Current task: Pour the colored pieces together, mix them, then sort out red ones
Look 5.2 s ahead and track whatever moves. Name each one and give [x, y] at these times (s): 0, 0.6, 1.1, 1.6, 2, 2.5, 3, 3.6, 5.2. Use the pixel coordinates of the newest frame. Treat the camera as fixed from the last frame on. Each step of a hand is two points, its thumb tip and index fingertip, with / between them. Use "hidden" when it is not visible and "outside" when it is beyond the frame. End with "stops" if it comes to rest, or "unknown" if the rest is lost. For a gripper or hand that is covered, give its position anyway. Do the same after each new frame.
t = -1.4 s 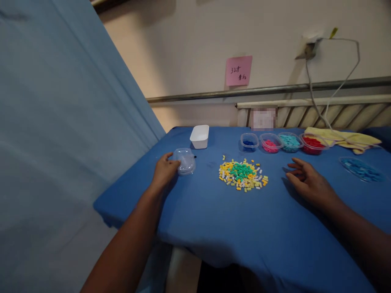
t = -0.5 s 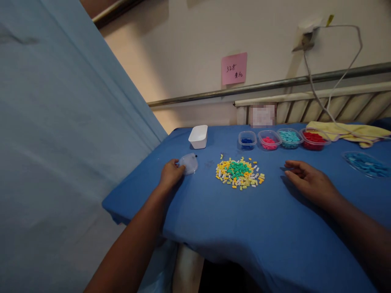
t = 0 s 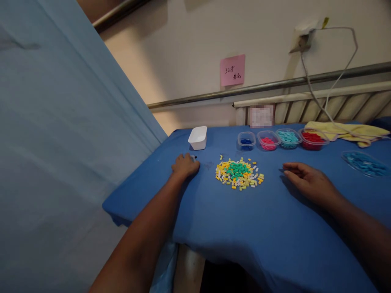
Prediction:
small clear plastic tub: [192, 162] [180, 163] [170, 164] hidden hidden hidden [188, 165] stops
shallow clear plastic tub: [365, 164] [365, 164] [365, 164] [365, 164] [359, 155] [317, 159] [253, 161] [240, 158] hidden
batch of teal-blue pieces: [365, 164] [365, 164] [365, 164] [365, 164] [358, 156] [317, 160] [254, 162] [241, 162] [239, 167]
left hand: [197, 161]/[190, 157] [185, 160]/[180, 159] [190, 158]/[191, 160] unknown
right hand: [284, 172]/[282, 166] [284, 173]/[280, 170] [284, 172]/[280, 170] [293, 159]/[290, 155] [347, 158]/[378, 153] [313, 167]/[333, 149] [252, 170]/[257, 148] [249, 166]/[251, 147] [266, 158]/[265, 157]

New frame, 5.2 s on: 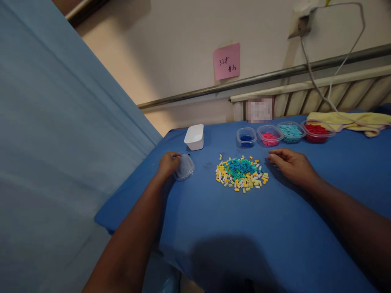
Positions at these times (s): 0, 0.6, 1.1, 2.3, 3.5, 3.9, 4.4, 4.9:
pile of mixed colored pieces: [241, 174] [241, 174] [241, 174] [235, 172] [234, 173] [231, 169] [242, 169] [245, 173]
batch of teal-blue pieces: [241, 168] [241, 168] [241, 168] [236, 168] [235, 169] [226, 168] hidden hidden
right hand: [269, 156]/[267, 154] [269, 156]/[267, 156] [263, 160]/[260, 155] [242, 187]/[238, 166] [241, 186]/[236, 166] [227, 188]/[226, 167] [258, 194]/[249, 172] [262, 187]/[259, 171]

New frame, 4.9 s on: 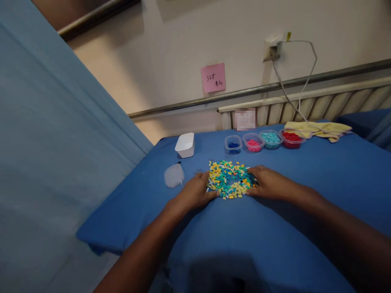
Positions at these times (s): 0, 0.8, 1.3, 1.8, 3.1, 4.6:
clear tub for pink pieces: [254, 143] [254, 143] [254, 143] [254, 143] [250, 142] [223, 172]
pile of mixed colored pieces: [231, 179] [228, 180] [229, 183] [227, 183] [238, 187] [231, 185]
batch of pink pieces: [254, 146] [254, 146] [254, 146] [254, 146] [250, 145] [223, 175]
left hand: [219, 195]/[213, 178] [209, 167]/[215, 159] [216, 179]/[224, 170] [223, 178]/[231, 171] [237, 177]/[242, 169] [210, 173]/[214, 169]
right hand: [248, 191]/[246, 176] [236, 166]/[231, 162] [237, 176]/[226, 170] [231, 189]/[223, 190] [254, 142]/[256, 147] [234, 182]/[242, 185]

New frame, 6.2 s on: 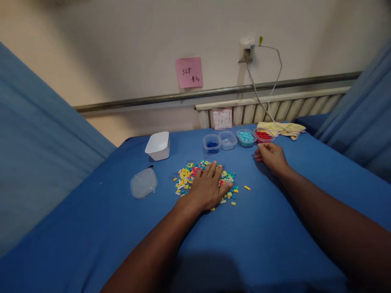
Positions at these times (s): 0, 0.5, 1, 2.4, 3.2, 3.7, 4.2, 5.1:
clear tub for red pieces: [265, 137] [263, 136] [273, 140] [207, 170] [217, 158] [266, 140] stops
pile of mixed colored pieces: [206, 183] [210, 185] [213, 188] [213, 195] [213, 195] [212, 187] [211, 187] [211, 191]
batch of pink pieces: [199, 173] [205, 175] [212, 190] hidden hidden hidden hidden hidden
batch of red pieces: [264, 137] [262, 136] [273, 139] [205, 183] [207, 186] [212, 178] [206, 174] [208, 184]
left hand: [233, 183]/[221, 167] [220, 196]/[216, 177] [210, 175]/[203, 164] [187, 181]/[189, 173] [189, 181]/[191, 174] [214, 194]/[210, 170] [232, 177]/[224, 165] [187, 199]/[197, 178]
right hand: [255, 145]/[257, 148] [265, 136]/[266, 138] [277, 142]/[280, 142] [217, 178]/[221, 177] [230, 169]/[233, 169] [273, 139]/[275, 145] unknown

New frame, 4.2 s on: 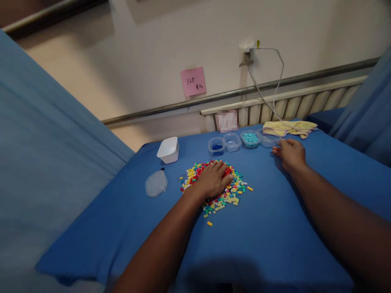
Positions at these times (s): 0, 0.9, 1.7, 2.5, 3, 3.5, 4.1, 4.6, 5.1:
clear tub for light blue pieces: [250, 139] [250, 139] [250, 139] [250, 139] [248, 140] [251, 143] [224, 168] [206, 176] [215, 166]
pile of mixed colored pieces: [215, 187] [215, 190] [213, 192] [211, 191] [209, 190] [212, 192] [208, 197] stops
batch of red pieces: [211, 175] [212, 184] [210, 185] [210, 185] [204, 177] [214, 186] [207, 195] [207, 203] [207, 203]
batch of light blue pieces: [250, 139] [250, 139] [250, 139] [250, 139] [248, 140] [251, 143] [223, 169] [203, 186] [207, 187]
left hand: [234, 177]/[228, 165] [192, 197]/[202, 178] [198, 180]/[202, 177] [207, 177]/[202, 167] [229, 197]/[229, 180] [209, 181]/[208, 169] [203, 180]/[207, 184] [190, 174]/[195, 173] [192, 174]/[198, 171]

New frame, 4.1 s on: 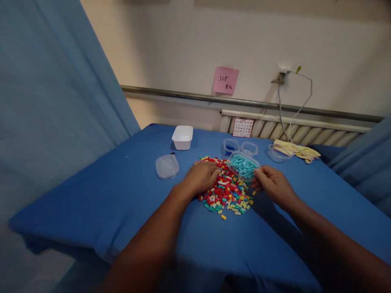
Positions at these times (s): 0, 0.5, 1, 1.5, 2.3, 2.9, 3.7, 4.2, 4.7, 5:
clear tub for pink pieces: [249, 149] [249, 149] [249, 149] [249, 149] [249, 149] [250, 148] [249, 161] [249, 149] stops
clear tub for light blue pieces: [243, 166] [225, 169] [234, 162] [272, 156] [264, 149] stops
batch of red pieces: [221, 187] [219, 195] [219, 195] [226, 168] [222, 163] [222, 164] [224, 165] [222, 164] [226, 164] [227, 162]
batch of light blue pieces: [243, 167] [219, 178] [223, 180] [234, 180] [234, 180] [235, 181] [237, 181] [235, 180] [233, 182] [236, 175]
left hand: [221, 172]/[221, 177] [205, 164]/[207, 165] [207, 164]/[211, 164] [235, 181]/[233, 169] [237, 184]/[235, 171] [238, 189]/[237, 180] [239, 190]/[239, 181] [238, 185]/[235, 173] [236, 170]/[227, 160] [251, 175]/[236, 162]
right hand: [252, 171]/[255, 179] [235, 179]/[240, 186] [244, 177]/[248, 183] [279, 160]/[278, 163] [260, 150]/[260, 156] [254, 153]/[254, 157] [258, 162]/[258, 164] [251, 149]/[250, 152] [265, 157]/[264, 162] [261, 166]/[260, 170]

